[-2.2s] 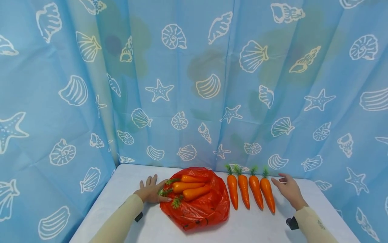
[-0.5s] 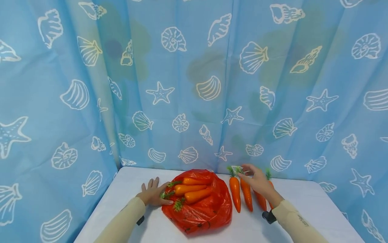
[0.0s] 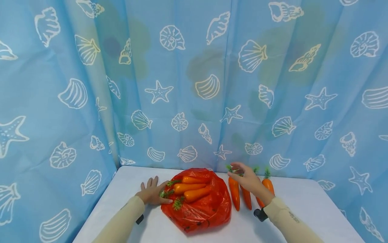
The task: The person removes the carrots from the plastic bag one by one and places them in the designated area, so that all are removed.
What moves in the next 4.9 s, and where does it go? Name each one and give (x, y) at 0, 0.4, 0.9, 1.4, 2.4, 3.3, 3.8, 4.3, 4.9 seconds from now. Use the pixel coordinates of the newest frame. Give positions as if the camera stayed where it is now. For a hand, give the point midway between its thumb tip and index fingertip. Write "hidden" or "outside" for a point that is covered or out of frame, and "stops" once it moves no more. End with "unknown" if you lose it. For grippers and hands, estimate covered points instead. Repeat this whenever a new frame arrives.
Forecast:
orange toy carrot with green top: (196, 194) (196, 194) (196, 194) (196, 194) (196, 194) (192, 195) (190, 200) (189, 189) (194, 176)
right hand: (231, 167) (225, 168) (216, 166) (207, 166) (194, 176) (191, 188) (190, 198) (187, 187) (192, 169)

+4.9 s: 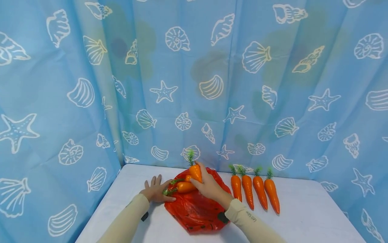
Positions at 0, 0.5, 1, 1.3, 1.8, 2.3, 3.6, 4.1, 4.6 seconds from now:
orange toy carrot with green top: (197, 175) (201, 176) (211, 179) (221, 175) (230, 177) (241, 182) (248, 201) (248, 206) (248, 209)
right hand: (195, 167) (198, 169) (207, 173) (218, 170) (229, 172) (241, 177) (248, 196) stops

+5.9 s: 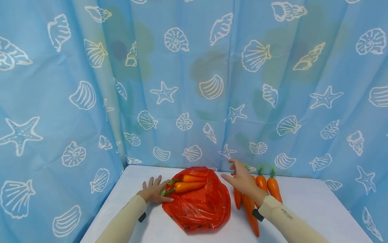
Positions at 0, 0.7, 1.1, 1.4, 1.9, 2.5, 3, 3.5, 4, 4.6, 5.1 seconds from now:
orange toy carrot with green top: (188, 186) (188, 186) (188, 186) (188, 186) (188, 186) (188, 186) (182, 186) (181, 193) (181, 189) (183, 185) (191, 184)
right hand: (226, 166) (216, 161) (207, 162) (200, 164) (194, 170) (191, 176) (182, 181) (182, 191) (180, 183) (181, 180) (187, 179)

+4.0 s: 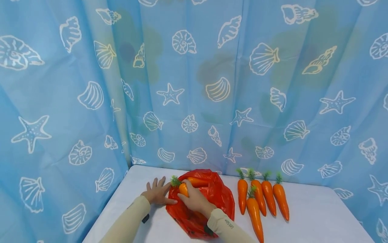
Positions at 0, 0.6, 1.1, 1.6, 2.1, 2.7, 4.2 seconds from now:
orange toy carrot with green top: (184, 191) (187, 188) (195, 186) (210, 186) (231, 185) (262, 187) (273, 209)
right hand: (184, 186) (185, 182) (191, 181) (205, 180) (225, 178) (255, 178) (273, 204)

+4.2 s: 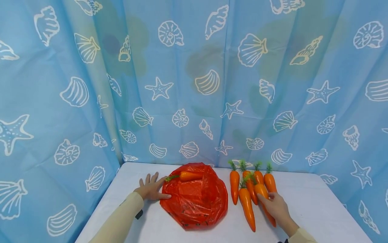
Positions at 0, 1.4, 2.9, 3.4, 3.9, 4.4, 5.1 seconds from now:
orange toy carrot with green top: (263, 198) (264, 209) (269, 209) stops
right hand: (263, 193) (267, 193) (238, 164) (213, 160) (192, 168) (188, 170) (189, 181)

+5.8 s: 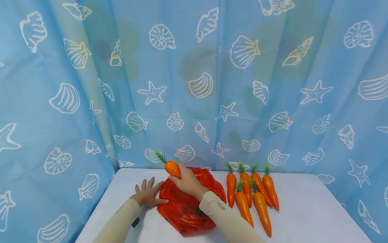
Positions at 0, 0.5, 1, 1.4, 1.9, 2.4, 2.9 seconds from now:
orange toy carrot with green top: (174, 171) (185, 165) (208, 167) (222, 169) (238, 174) (262, 183) (274, 195)
right hand: (175, 169) (185, 160) (207, 160) (220, 163) (236, 167) (261, 180) (275, 193)

